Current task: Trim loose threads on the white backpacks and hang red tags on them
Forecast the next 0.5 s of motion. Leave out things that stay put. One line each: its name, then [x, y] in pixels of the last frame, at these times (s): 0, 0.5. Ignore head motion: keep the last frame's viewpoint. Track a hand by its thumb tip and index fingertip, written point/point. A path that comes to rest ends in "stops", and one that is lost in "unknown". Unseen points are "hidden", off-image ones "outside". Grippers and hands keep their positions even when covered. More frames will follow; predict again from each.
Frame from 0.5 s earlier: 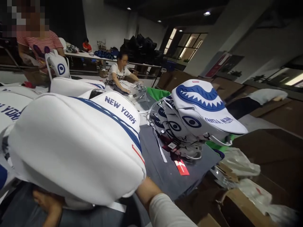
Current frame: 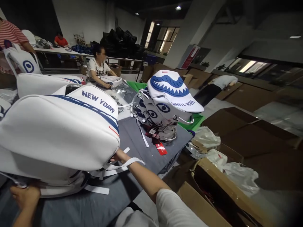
stack of white shark-print backpacks: [59, 139] [105, 125]
left hand: [39, 181]/[20, 180] [120, 150]/[79, 145]
right hand: [112, 145]/[111, 148] [123, 122]/[117, 112]

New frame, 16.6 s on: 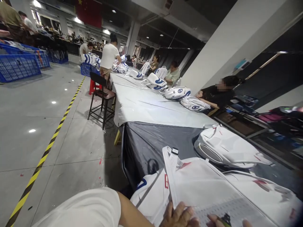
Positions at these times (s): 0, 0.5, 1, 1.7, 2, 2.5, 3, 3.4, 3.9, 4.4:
white backpack with red accents: [199, 199] [205, 214] outside [185, 219] [187, 224] outside [187, 224] [190, 221] [194, 225] [195, 225]

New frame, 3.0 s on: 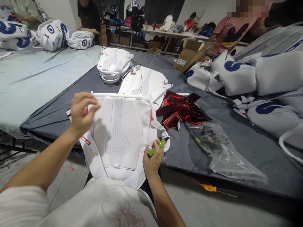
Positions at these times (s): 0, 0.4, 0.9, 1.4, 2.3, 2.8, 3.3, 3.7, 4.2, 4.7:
white backpack with red accents: [117, 137] [117, 134] [117, 135] [118, 134] [117, 135] [114, 132] [114, 131] [115, 126] [113, 127] [114, 130]
green lighter: [158, 148] [158, 146] [158, 147] [159, 147] [171, 163] [150, 141] [150, 144] [150, 146] [142, 147] [138, 138]
left hand: [99, 104]/[97, 107] [58, 138]/[55, 140] [141, 116]/[139, 114] [136, 118]/[132, 121] [150, 132]/[142, 124] [140, 139]/[136, 133] [137, 140]/[134, 133] [137, 140]/[135, 134] [128, 129]/[132, 120] [127, 120]/[130, 115]
right hand: [148, 147]/[155, 141] [148, 147]/[155, 141] [148, 148]/[154, 141] [149, 148]/[155, 141] [161, 155]/[164, 152] [143, 138]/[142, 135] [142, 141]/[139, 142] [141, 140]/[138, 138] [142, 126]/[141, 129] [136, 116]/[137, 122]

